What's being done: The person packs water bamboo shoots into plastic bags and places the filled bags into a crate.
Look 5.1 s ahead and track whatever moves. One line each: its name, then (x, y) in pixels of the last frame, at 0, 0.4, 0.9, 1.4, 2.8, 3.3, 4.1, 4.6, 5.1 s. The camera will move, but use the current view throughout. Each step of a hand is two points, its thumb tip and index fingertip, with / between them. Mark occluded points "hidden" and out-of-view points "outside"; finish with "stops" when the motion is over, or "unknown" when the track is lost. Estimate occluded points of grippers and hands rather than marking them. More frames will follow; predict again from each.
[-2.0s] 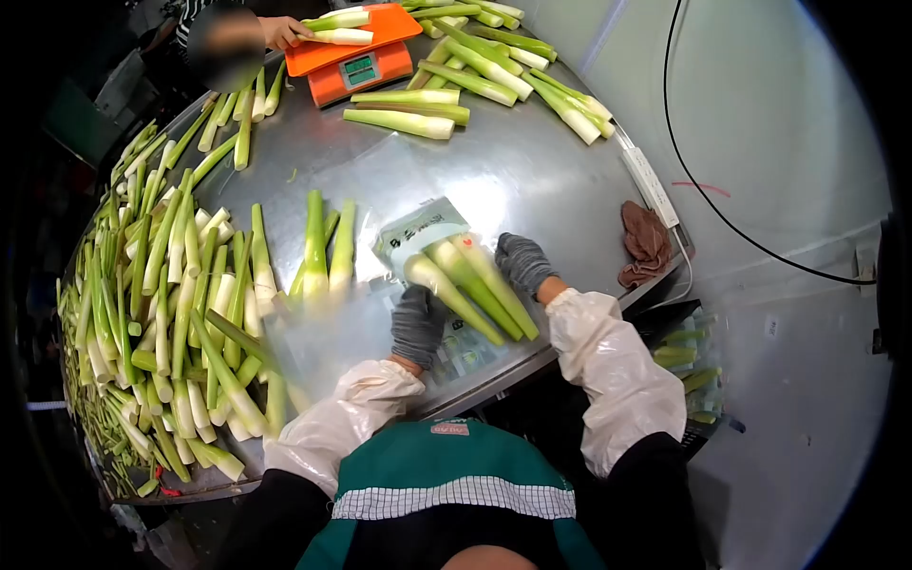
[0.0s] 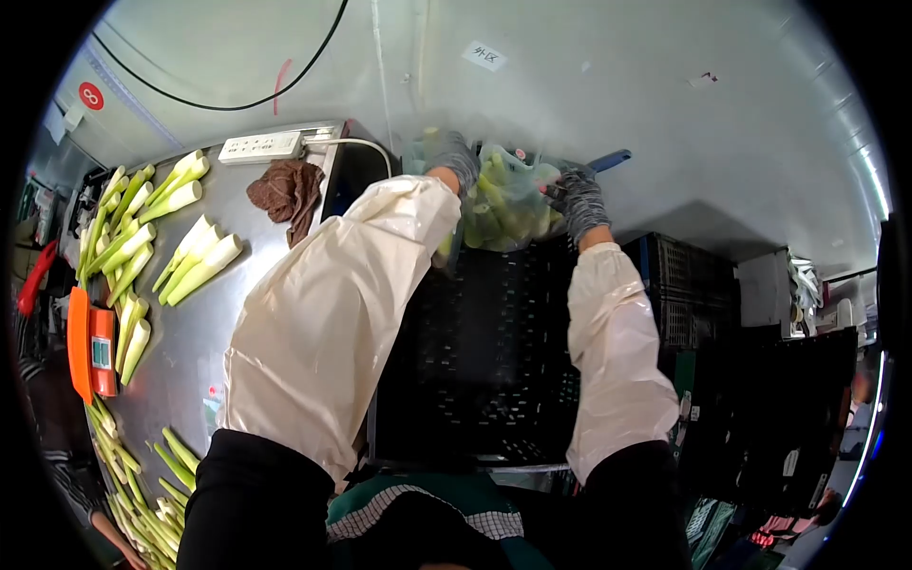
filled plastic bag of shoots: (445, 228) (481, 200) (489, 202) (495, 182) (458, 242) stops
filled plastic bag of shoots: (510, 199) (559, 202) (573, 248) (566, 210) (516, 232) stops
clear printed plastic bag: (225, 412) (225, 412) (225, 412) (225, 412) (225, 412) (239, 435) (222, 452) (180, 430) (143, 448)
left hand: (466, 165)/(463, 164) (468, 157)/(464, 146) (495, 267)/(514, 255) (493, 249)/(505, 232) (286, 477)/(238, 471) (274, 472)/(234, 461) (249, 486)/(216, 480) (195, 471)/(192, 459) (165, 512)/(162, 507)
right hand: (546, 185)/(553, 177) (492, 221)/(524, 210) (508, 248)/(527, 229) (537, 226)/(556, 222) (248, 439)/(222, 395) (274, 464)/(251, 452) (226, 439)/(234, 438) (174, 469)/(185, 466) (178, 346)/(150, 316)

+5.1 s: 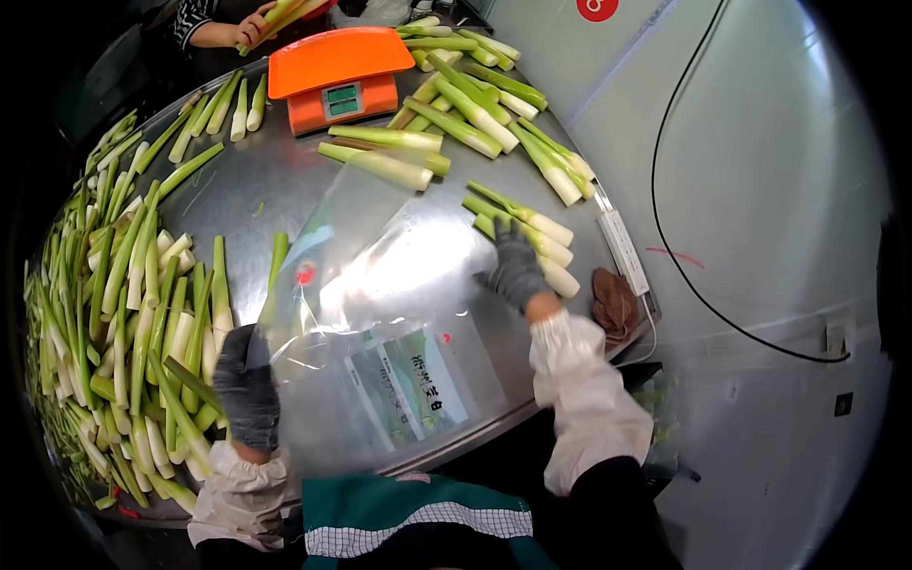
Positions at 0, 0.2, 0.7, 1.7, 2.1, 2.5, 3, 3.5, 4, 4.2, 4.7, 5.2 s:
clear printed plastic bag: (325, 264) (330, 270) (390, 314) (431, 344) (414, 339) (412, 325) (404, 314) (394, 298) (391, 274) (449, 215) (486, 281) (464, 302)
bunch of three water bamboo shoots: (530, 237) (521, 218) (549, 231) (491, 389) (482, 371) (477, 377) (475, 381) (472, 359) (473, 352) (520, 329) (573, 370) (537, 333)
left hand: (264, 346)/(262, 333) (260, 346)/(258, 340) (367, 368)/(358, 365) (450, 386)/(430, 387) (436, 403)/(427, 399) (442, 393)/(439, 389) (459, 382)/(451, 378) (450, 366)/(442, 360) (441, 352)/(447, 340) (478, 333)/(489, 322) (563, 317)/(571, 301) (487, 327)/(482, 311)
right hand: (481, 280)/(494, 226) (490, 231)/(498, 183) (536, 212)/(555, 195) (557, 386)/(549, 385) (532, 374)/(528, 372) (519, 385)/(509, 376) (504, 396)/(505, 379) (514, 376)/(498, 357) (526, 366)/(511, 350) (586, 367)/(566, 340) (607, 426)/(623, 385) (552, 360)/(565, 333)

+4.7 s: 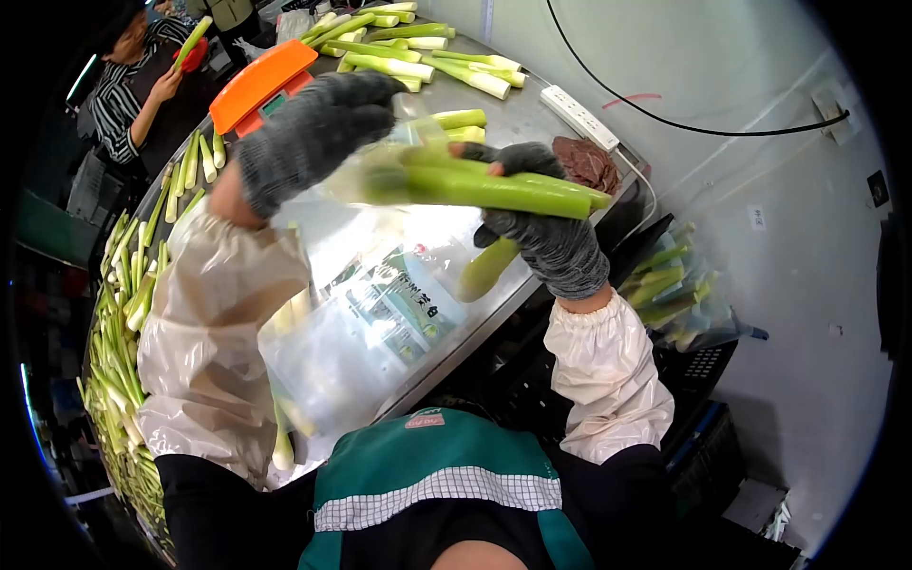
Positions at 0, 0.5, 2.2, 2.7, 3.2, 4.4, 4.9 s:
clear printed plastic bag: (373, 157) (384, 194) (405, 204) (381, 230) (517, 238) (706, 349) (717, 335)
bunch of three water bamboo shoots: (477, 192) (454, 189) (461, 185) (432, 228) (473, 203) (707, 350) (717, 338)
left hand: (387, 129)/(400, 118) (376, 185)/(369, 175) (385, 162)/(380, 165) (339, 164)/(349, 164) (350, 157)/(367, 107) (716, 312)/(712, 307) (725, 291)/(723, 286)
right hand: (492, 208)/(500, 166) (452, 191)/(461, 167) (606, 263)/(613, 242) (475, 282)/(471, 240) (627, 236)/(637, 224) (746, 365)/(743, 366) (731, 353)/(741, 355)

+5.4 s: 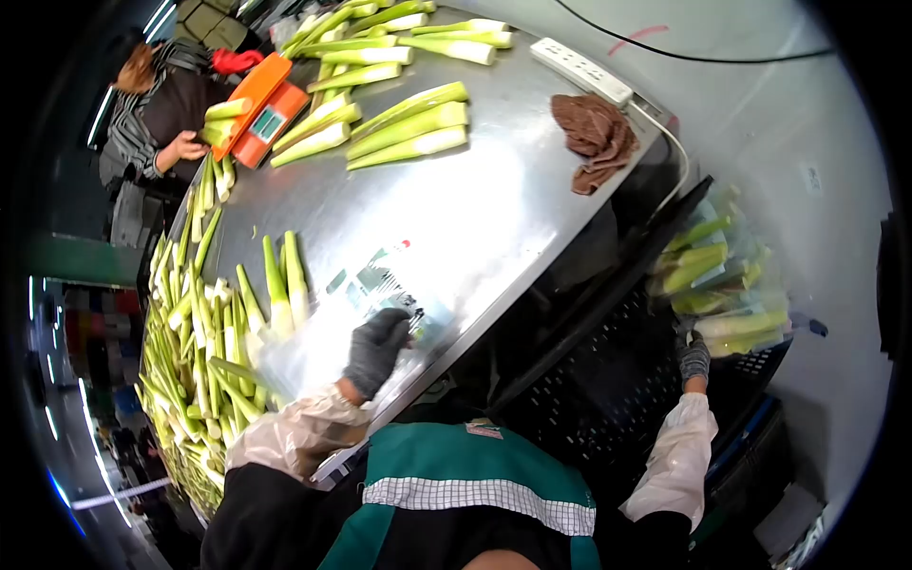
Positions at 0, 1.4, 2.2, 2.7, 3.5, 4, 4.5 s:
clear printed plastic bag: (741, 331) (715, 343) stops
bunch of three water bamboo shoots: (741, 331) (715, 343) stops
clear printed plastic bag: (392, 289) (367, 306) (248, 341) (150, 289) (360, 277) (356, 284) (346, 276)
bunch of three water bamboo shoots: (410, 127) (410, 127) (410, 127) (418, 122) (488, 243) (516, 261) (496, 253)
left hand: (408, 327)/(410, 318) (373, 370)/(344, 335) (228, 351)/(244, 345) (175, 337)/(170, 326) (402, 270)/(402, 264) (397, 286)/(395, 284) (390, 290)/(383, 264)
right hand: (679, 338)/(689, 326) (414, 287)/(410, 276) (334, 212)/(316, 166) (374, 141)/(362, 124) (500, 174)/(484, 165) (527, 210)/(529, 206) (518, 235)/(521, 219)

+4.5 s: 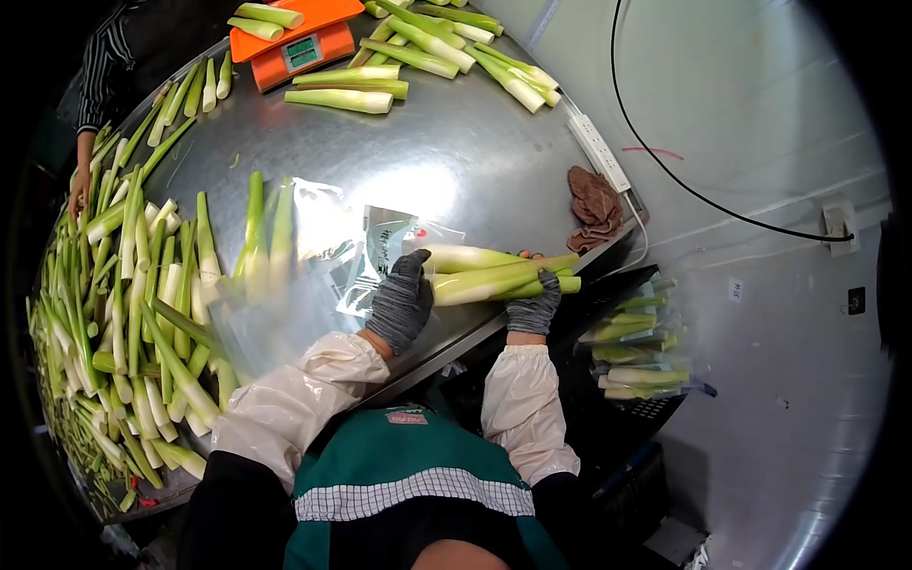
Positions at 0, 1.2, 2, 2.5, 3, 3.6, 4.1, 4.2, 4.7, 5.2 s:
clear printed plastic bag: (376, 254) (363, 234) (364, 234) (369, 223) (428, 146) (438, 81) (572, 157) (617, 172) (735, 368) (630, 357)
bunch of three water bamboo shoots: (496, 275) (456, 250) (445, 257) (434, 258) (494, 245) (441, 92) (560, 177) (613, 188) (728, 371) (618, 361)
left hand: (425, 282)/(427, 255) (413, 271)/(399, 250) (412, 289)/(407, 282) (409, 289)/(395, 292) (329, 155)/(310, 183) outside (684, 27)/(660, 45) (735, 35)/(719, 49) (825, 336)/(806, 343) (707, 325)/(693, 328)
right hand: (542, 269)/(541, 257) (510, 247)/(504, 222) (473, 306)/(474, 288) (447, 218)/(448, 212) (540, 119)/(527, 134) (623, 34)/(624, 27) (706, 189)/(698, 185) (715, 223)/(714, 193) (738, 386)/(760, 350) (646, 353)/(650, 347)

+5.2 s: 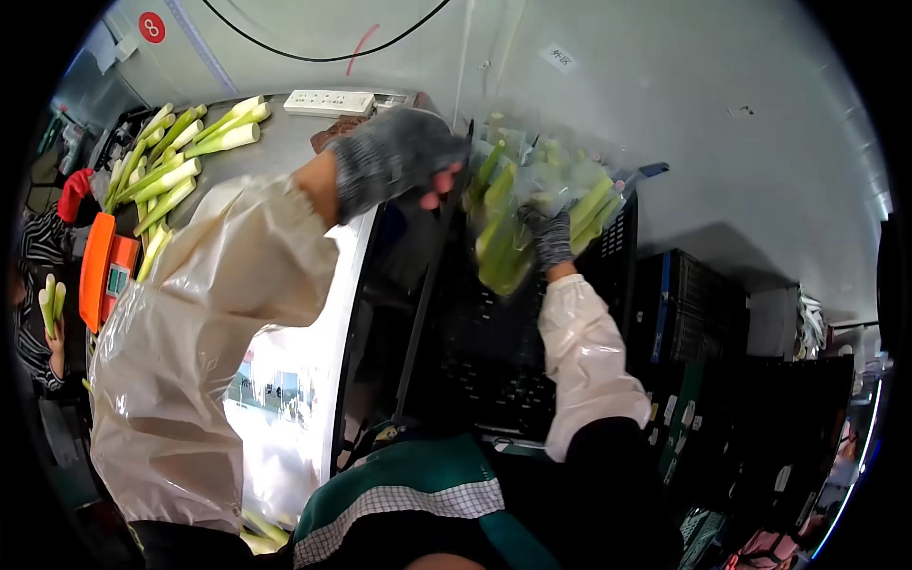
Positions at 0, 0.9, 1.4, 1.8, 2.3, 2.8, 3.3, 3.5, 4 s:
clear printed plastic bag: (513, 228) (511, 201) (461, 231) stops
bunch of three water bamboo shoots: (506, 242) (510, 204) (462, 233) stops
clear printed plastic bag: (271, 385) (271, 385) (271, 385) (264, 379) (255, 380) (235, 395) (220, 437) (175, 430) (146, 436)
bunch of three water bamboo shoots: (53, 305) (53, 305) (53, 305) (53, 305) (53, 305) (53, 305) (53, 305) (53, 305) (170, 286)
left hand: (465, 147)/(454, 169) (275, 437)/(262, 429) (299, 404)/(258, 390) (287, 415)/(267, 399) (267, 433)/(231, 416) (243, 430)/(235, 424) (211, 477)/(194, 466) (169, 490)/(169, 486) (149, 472)/(143, 472)
right hand: (524, 210)/(527, 199) (511, 216)/(517, 216) (298, 363)/(290, 338) (273, 338)/(291, 344) (264, 370)/(272, 371) (218, 421)/(233, 421) (220, 442)/(220, 430) (204, 317)/(169, 304) (194, 283)/(174, 271)

